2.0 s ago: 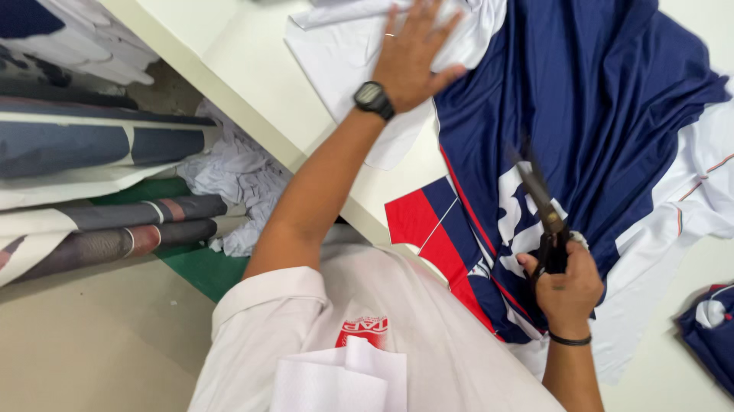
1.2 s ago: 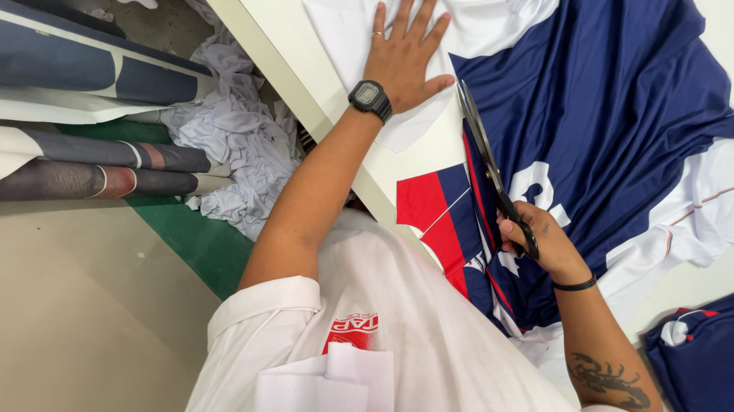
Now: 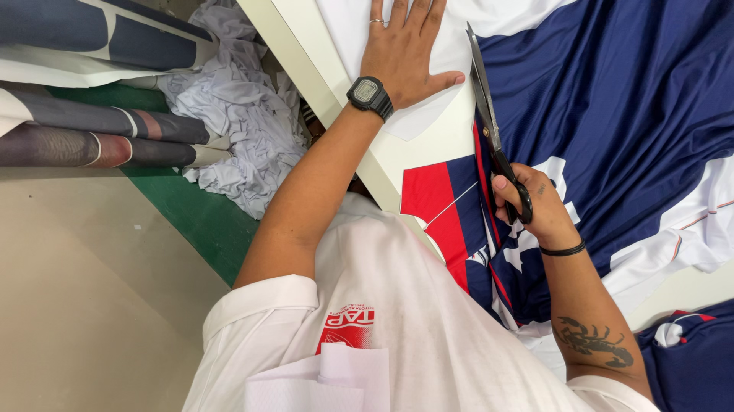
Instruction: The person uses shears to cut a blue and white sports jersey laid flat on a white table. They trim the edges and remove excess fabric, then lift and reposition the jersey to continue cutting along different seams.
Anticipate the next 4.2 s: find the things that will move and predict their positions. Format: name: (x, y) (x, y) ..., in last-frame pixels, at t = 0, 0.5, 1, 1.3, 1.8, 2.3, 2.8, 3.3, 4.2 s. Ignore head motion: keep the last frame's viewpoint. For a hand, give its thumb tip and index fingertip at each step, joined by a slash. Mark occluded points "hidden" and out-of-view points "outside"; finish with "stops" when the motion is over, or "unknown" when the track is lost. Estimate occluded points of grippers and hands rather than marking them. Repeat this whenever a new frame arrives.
black-handled shears: (493, 137) (487, 136) (485, 125) (483, 123) (489, 123) (490, 120) (492, 117) (521, 175) (566, 265)
navy, white and red jersey fabric: (585, 74) (585, 74) (585, 74) (585, 74) (585, 74) (585, 74) (585, 74) (585, 74) (594, 32)
left hand: (463, 78)/outside (459, 77)/outside (459, 76)/outside (456, 74)/outside (456, 75)/outside (454, 76)/outside (451, 77)/outside (434, 115)/(421, 49) outside
right hand: (492, 174)/(496, 192) (487, 172)/(494, 194) (495, 163)/(489, 181) (490, 162)/(489, 181) (493, 160)/(500, 183) (491, 159)/(507, 183) (495, 159)/(517, 181) (503, 234)/(518, 218) (506, 278)/(530, 298)

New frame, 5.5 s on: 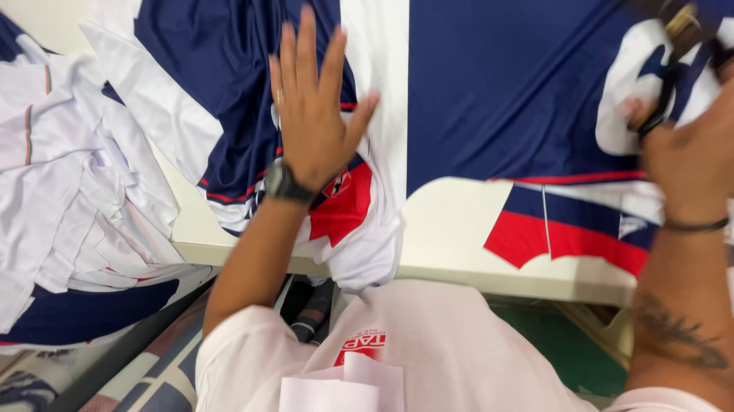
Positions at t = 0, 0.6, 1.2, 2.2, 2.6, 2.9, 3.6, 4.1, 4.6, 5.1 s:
black-handled shears: (681, 25) (534, 225) (537, 161) (444, 287) (442, 286) (443, 286) (445, 289) (448, 270) stops
navy, white and red jersey fabric: (453, 63) (468, 179) (467, 150) (485, 202) (476, 202) (472, 202) (470, 202) (469, 196) (464, 194) (457, 197)
left hand: (376, 89)/(338, 28) (424, 276)/(420, 237) (404, 232)/(388, 185) (427, 253)/(420, 229) stops
right hand: (613, 112)/(695, 70) (514, 263)/(559, 249) (516, 206)/(562, 190) (439, 330)/(435, 331) (432, 322)/(432, 328) (430, 320)/(432, 328) (434, 322)/(437, 333) (444, 305)/(439, 315) (442, 298)/(443, 315) (437, 298)/(443, 314)

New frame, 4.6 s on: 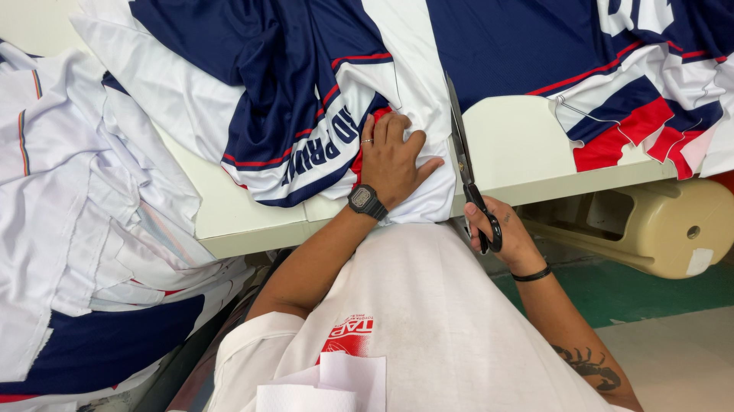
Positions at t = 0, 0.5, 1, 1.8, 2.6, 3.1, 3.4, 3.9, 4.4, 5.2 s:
black-handled shears: (464, 168) (465, 169) (459, 137) (456, 136) (448, 104) (443, 98) (439, 99) (432, 75) (427, 58) (423, 58)
navy, white and red jersey fabric: (461, 41) (452, 39) (419, 8) stops
left hand: (440, 163)/(419, 143) (444, 157)/(422, 135) (429, 102)/(387, 49) (428, 103)/(383, 48) (426, 102)/(381, 48) (426, 100)/(381, 46) (424, 99)/(378, 45) (406, 16)/outside (398, 19)/outside (395, 19)/outside
right hand: (466, 202)/(472, 224) (461, 204)/(472, 222) (466, 172)/(466, 194) (457, 170)/(467, 194) (457, 135)/(459, 162) (447, 129)/(454, 159) (440, 132)/(448, 158) (441, 104)/(444, 135) (431, 88)/(440, 118) (423, 92)/(441, 118)

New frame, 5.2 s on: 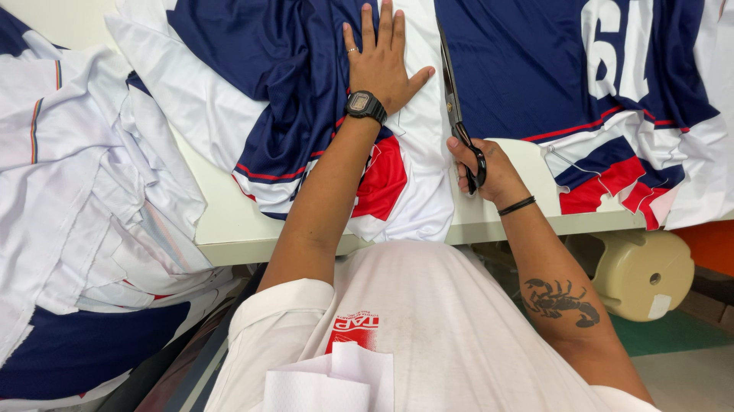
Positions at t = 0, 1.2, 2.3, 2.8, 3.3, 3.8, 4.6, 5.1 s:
black-handled shears: (453, 109) (442, 77) (436, 42) (436, 38) (437, 28) (430, 10) outside outside
left hand: (430, 70)/(395, 11) (426, 68)/(389, 9) (424, 70)/(388, 10) (424, 67)/(388, 8) (424, 66)/(384, 7) (422, 66)/(382, 7) (418, 63)/(379, 1) (418, 63)/(379, 1)
right hand: (449, 138)/(459, 163) (439, 101)/(449, 129) (438, 63)/(443, 97) (435, 64)/(443, 95) (443, 51)/(445, 88) (430, 27)/(438, 66) outside/(432, 43) outside/(432, 28)

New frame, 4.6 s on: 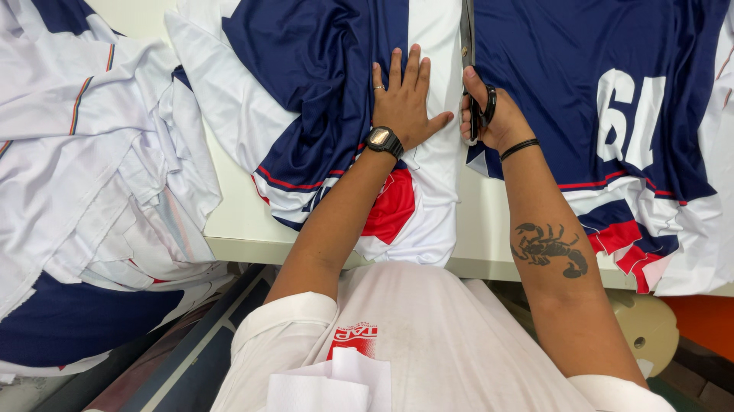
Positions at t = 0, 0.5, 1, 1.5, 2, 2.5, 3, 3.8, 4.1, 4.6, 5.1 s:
black-handled shears: (468, 53) (467, 40) (463, 15) (465, 6) (461, 9) outside outside (564, 198) (554, 238) (491, 208) (487, 163)
navy, white and red jersey fabric: (498, 71) (498, 71) (498, 71) (498, 71) (498, 71) (498, 71) (498, 71) (532, 89) (546, 140) (529, 120) (529, 120)
left hand: (448, 117)/(423, 57) (448, 117)/(423, 58) (446, 115)/(419, 56) (446, 115)/(418, 55) (445, 115)/(418, 56) (444, 115)/(417, 55) (441, 114)/(414, 54) (430, 173)/(416, 126) (443, 186)/(434, 145) (413, 105)/(386, 46) (427, 86)/(395, 35)
right hand: (467, 66)/(465, 103) (460, 58)/(467, 90) (464, 26)/(465, 69) (465, 18)/(465, 60) (452, 29)/(463, 61) outside/(465, 36) outside/(462, 30) (544, 233)/(581, 217) (528, 286)/(541, 269) (493, 240)/(491, 254) (493, 196)/(487, 216)

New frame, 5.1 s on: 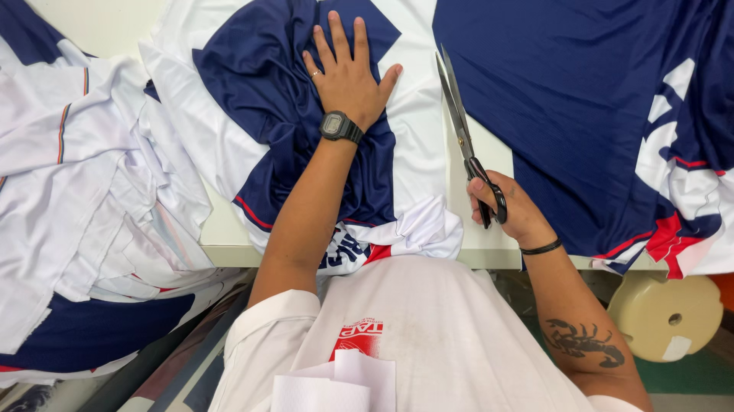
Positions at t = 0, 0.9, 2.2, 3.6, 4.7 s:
black-handled shears: (466, 144) (452, 98) (641, 164) (479, 243) (480, 196)
navy, white and red jersey fabric: (499, 103) (499, 103) (498, 116) (502, 130) (502, 130)
left hand: (397, 69)/(355, 22) (392, 65)/(342, 23) (361, 72)/(350, 68) (458, 126)/(458, 76) (450, 117)/(437, 66)
right hand: (472, 180)/(473, 200) (463, 126)/(466, 149) (608, 209)/(655, 203) (484, 300)/(472, 297) (482, 234)/(477, 250)

